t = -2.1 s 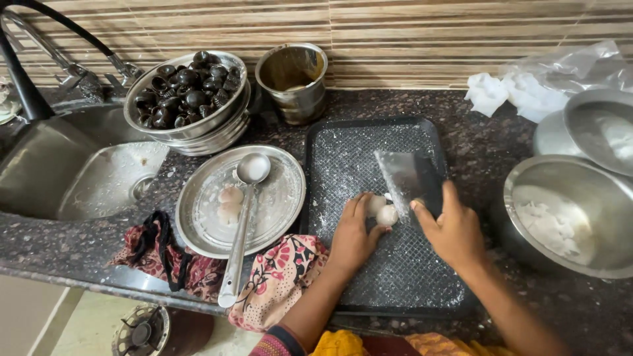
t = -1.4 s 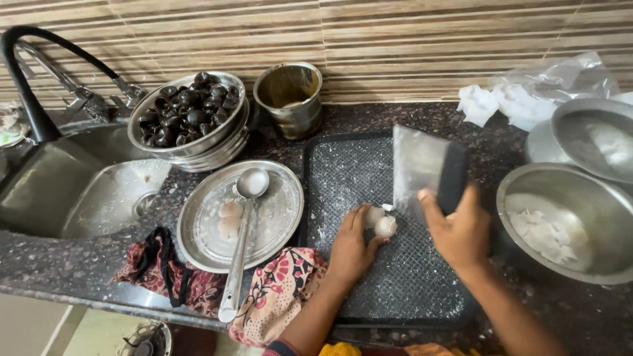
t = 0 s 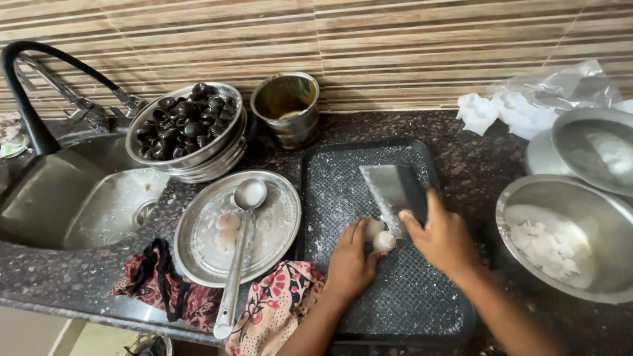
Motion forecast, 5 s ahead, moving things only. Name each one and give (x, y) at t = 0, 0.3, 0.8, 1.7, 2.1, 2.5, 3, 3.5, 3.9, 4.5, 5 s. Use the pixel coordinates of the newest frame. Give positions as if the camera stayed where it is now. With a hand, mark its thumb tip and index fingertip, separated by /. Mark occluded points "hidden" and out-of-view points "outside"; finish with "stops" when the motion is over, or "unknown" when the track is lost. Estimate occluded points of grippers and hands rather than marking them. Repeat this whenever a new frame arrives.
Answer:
metal bench scraper with black handle: (394, 194) (415, 169) (394, 191) (431, 202) (418, 209) (415, 223) (404, 223) (387, 221) (369, 206) (353, 188) (408, 225)
pale pinkish-white wax lump: (380, 235) (379, 235) (382, 234) (389, 248) (365, 228) (375, 233) (375, 235) (377, 235) (378, 234) (386, 239) (380, 236)
left hand: (381, 252)/(365, 216) (381, 252)/(365, 216) (383, 251)/(365, 215) (380, 255)/(381, 243) (367, 249)/(372, 222) (383, 242)/(368, 222) (381, 242)/(372, 224) (378, 243)/(374, 224) (377, 243)/(375, 223) (387, 248)/(380, 229) (384, 244)/(375, 226)
right hand: (408, 210)/(427, 201) (417, 196)/(438, 183) (405, 215)/(426, 190) (435, 223)/(456, 200) (427, 231)/(449, 213) (422, 236)/(444, 210) (415, 242)/(421, 216) (415, 243)/(406, 217) (394, 223)/(385, 201) (373, 202)/(369, 181) (421, 242)/(428, 216)

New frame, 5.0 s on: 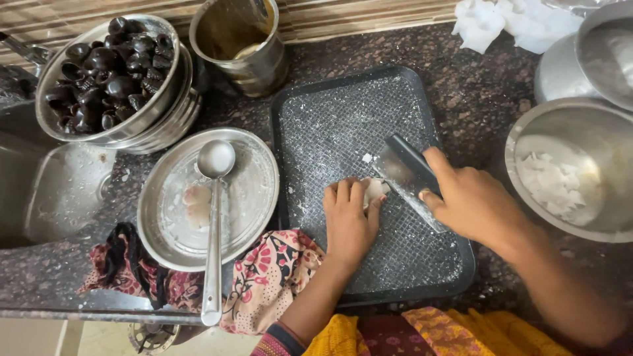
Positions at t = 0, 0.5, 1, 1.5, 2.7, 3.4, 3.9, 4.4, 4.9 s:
metal bench scraper with black handle: (408, 176) (396, 174) (310, 144) (401, 170) (396, 169) (399, 171) (386, 168) (358, 146) (338, 140)
left hand: (380, 200)/(368, 180) (376, 199)/(369, 181) (369, 205)/(370, 188) (382, 199)/(364, 187) (382, 197)/(366, 191) (378, 203)/(363, 187) (376, 201)/(364, 188) (376, 202)/(364, 186) (377, 204)/(365, 193)
right hand: (424, 196)/(431, 162) (420, 195)/(419, 163) (343, 170)/(333, 139) (416, 185)/(421, 148) (411, 190)/(421, 159) (411, 191)/(421, 159) (404, 193)/(408, 155) (380, 163)/(376, 137) (365, 158)/(355, 133)

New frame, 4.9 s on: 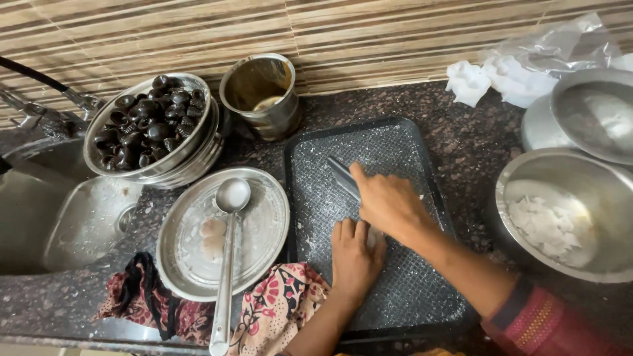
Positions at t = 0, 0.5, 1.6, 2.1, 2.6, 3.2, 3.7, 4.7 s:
metal bench scraper with black handle: (345, 178) (384, 175) (303, 181) (399, 190) (384, 202) (353, 175) (381, 196) (380, 180)
pale pinkish-white wax lump: (373, 235) (373, 232) hidden (368, 228) (372, 234) (365, 227) (362, 223) (360, 223)
left hand: (380, 237)/(369, 226) (382, 238)/(366, 226) (387, 246)/(377, 222) (383, 234)/(360, 212) (380, 245)/(364, 212) (368, 240)/(354, 211) (370, 234)/(355, 213) (355, 240)/(365, 214)
right hand: (368, 194)/(360, 172) (389, 184)/(401, 152) (329, 196)/(325, 183) (405, 199)/(424, 174) (395, 216)/(408, 184) (368, 180)/(369, 155) (391, 208)/(402, 167) (386, 189)/(402, 154)

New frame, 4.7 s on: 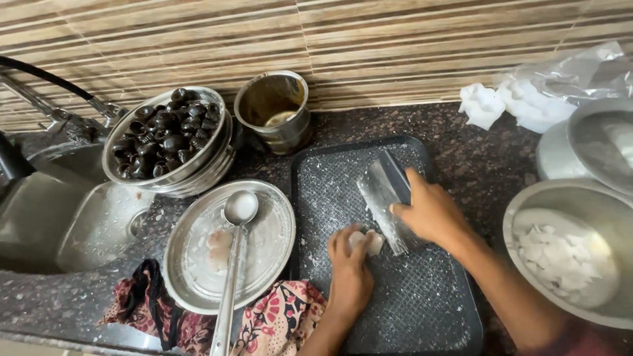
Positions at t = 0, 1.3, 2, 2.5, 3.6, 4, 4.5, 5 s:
metal bench scraper with black handle: (388, 200) (389, 199) (362, 205) (332, 201) (380, 214) (327, 178) (383, 222) (372, 208)
left hand: (360, 259)/(371, 233) (375, 252)/(362, 240) (368, 252)/(368, 236) (374, 261)/(371, 243) (369, 254)/(367, 240) (372, 255)/(361, 239) (366, 263)/(357, 235) (369, 265)/(356, 236)
right hand: (393, 209)/(411, 174) (393, 206)/(409, 180) (383, 234)/(383, 204) (349, 228)/(353, 218) (388, 224)/(400, 190) (348, 203)/(345, 178) (394, 236)/(409, 196) (379, 217)/(390, 188)

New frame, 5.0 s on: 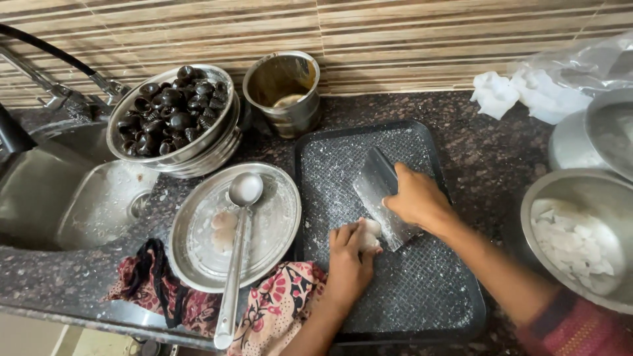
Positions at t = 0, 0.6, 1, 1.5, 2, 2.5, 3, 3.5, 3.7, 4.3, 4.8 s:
metal bench scraper with black handle: (380, 194) (404, 199) (397, 212) (396, 217) (368, 192) (378, 186) (389, 209) (371, 187) (390, 198) (337, 182) (347, 173)
left hand: (376, 250)/(363, 221) (372, 253)/(377, 220) (375, 248)/(373, 225) (375, 246)/(371, 224) (374, 246)/(368, 223) (382, 248)/(372, 229) (379, 251)/(372, 229) (388, 250)/(363, 226) (392, 257)/(363, 220) (371, 247)/(367, 234) (377, 250)/(365, 226)
right hand: (387, 202)/(399, 173) (411, 209)/(427, 184) (407, 226)/(422, 194) (406, 230)/(419, 194) (385, 212)/(391, 191) (381, 193)/(393, 169) (400, 223)/(412, 195) (380, 197)/(389, 171) (392, 209)/(409, 181) (363, 214)/(360, 190) (366, 195)/(365, 170)

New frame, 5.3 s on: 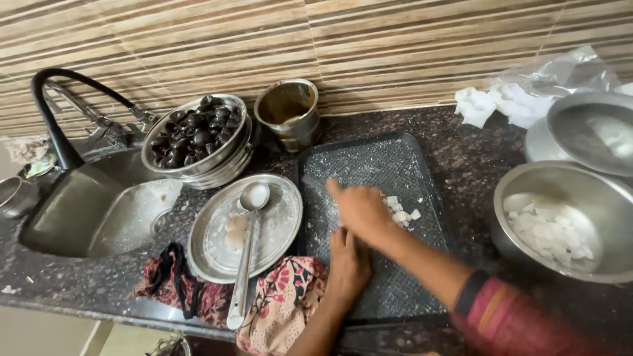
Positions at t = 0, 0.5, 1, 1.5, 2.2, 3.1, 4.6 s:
metal bench scraper with black handle: (318, 185) (397, 207) (384, 211) (376, 202) (357, 189) (359, 198) (347, 197)
left hand: (363, 246)/(359, 226) (354, 237)/(351, 218) (355, 240)/(358, 220) (359, 243)/(360, 221) (355, 240)/(356, 219) stops
right hand: (339, 196)/(339, 184) (401, 213)/(422, 191) (387, 220)/(405, 186) (381, 206)/(389, 182) (368, 200)/(374, 181) (374, 213)/(377, 188) (363, 212)/(364, 187)

